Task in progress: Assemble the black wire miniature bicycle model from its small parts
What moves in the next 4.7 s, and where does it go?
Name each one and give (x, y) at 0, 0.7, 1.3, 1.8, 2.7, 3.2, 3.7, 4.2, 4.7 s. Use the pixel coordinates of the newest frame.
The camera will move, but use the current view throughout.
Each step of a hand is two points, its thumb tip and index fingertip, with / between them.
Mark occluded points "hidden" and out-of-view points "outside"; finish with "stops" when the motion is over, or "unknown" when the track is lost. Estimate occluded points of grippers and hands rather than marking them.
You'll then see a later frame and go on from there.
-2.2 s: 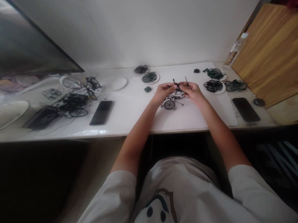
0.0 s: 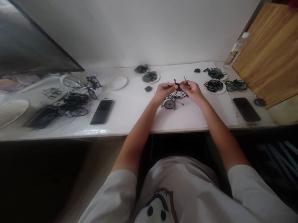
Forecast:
small screwdriver: (186, 81) (187, 81) (187, 81) (187, 83) (185, 84) (188, 81) (192, 77) (190, 78) (189, 80)
right hand: (178, 85)/(181, 86) (178, 85)/(180, 86) (178, 85)/(180, 86) (179, 88)/(180, 87) (181, 91)/(182, 90) (184, 80)/(183, 85) (190, 75)/(186, 76) (191, 73)/(190, 76) (186, 77)/(186, 80)

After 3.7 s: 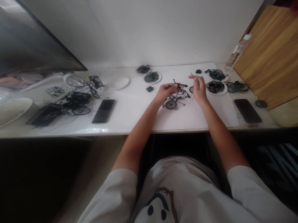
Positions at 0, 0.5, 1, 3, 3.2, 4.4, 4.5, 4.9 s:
small screwdriver: (193, 77) (192, 79) (191, 81) (189, 91) (189, 92) (188, 90) (187, 92) (186, 94)
right hand: (191, 76)/(188, 76) (193, 74)/(192, 77) (188, 77)/(188, 80) (184, 95)/(186, 96) (186, 96)/(185, 96) (182, 96)/(183, 94) (181, 97)/(183, 96) (181, 99)/(182, 98)

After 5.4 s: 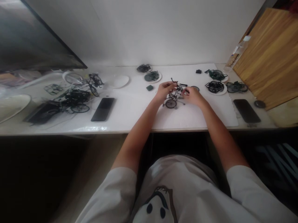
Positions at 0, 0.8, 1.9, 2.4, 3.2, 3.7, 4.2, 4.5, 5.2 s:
small screwdriver: (187, 91) (192, 85) stops
left hand: (178, 84)/(176, 85) (179, 87)/(178, 88) (181, 89)/(180, 89) (181, 89)/(179, 88) (181, 90)/(180, 89) (181, 90)/(181, 88) (181, 90)/(180, 88) (180, 89)/(180, 89) (182, 92)/(182, 89)
right hand: (182, 95)/(183, 95) (182, 86)/(184, 87) (181, 87)/(184, 88) (182, 87)/(183, 87) (182, 87)/(183, 87) (182, 87)/(184, 87) (181, 88)/(184, 87) (182, 88)/(183, 87) (182, 92)/(185, 91)

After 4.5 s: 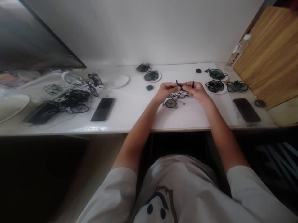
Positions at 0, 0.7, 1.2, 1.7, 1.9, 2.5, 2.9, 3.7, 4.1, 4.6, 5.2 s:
right hand: (182, 88)/(183, 87) (182, 91)/(185, 90) (181, 89)/(187, 89) (193, 73)/(191, 78) (190, 75)/(190, 76) (188, 74)/(190, 77) (187, 75)/(188, 78) (191, 77)/(190, 80) stops

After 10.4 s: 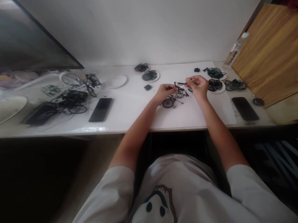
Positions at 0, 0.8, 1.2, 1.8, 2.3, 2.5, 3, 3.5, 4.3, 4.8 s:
right hand: (186, 77)/(189, 80) (186, 76)/(187, 76) (186, 77)/(188, 79) (188, 75)/(189, 75) (188, 76)/(190, 78) (188, 76)/(191, 79) (189, 74)/(189, 73) (188, 76)/(190, 76) (188, 74)/(191, 75) (187, 75)/(188, 75)

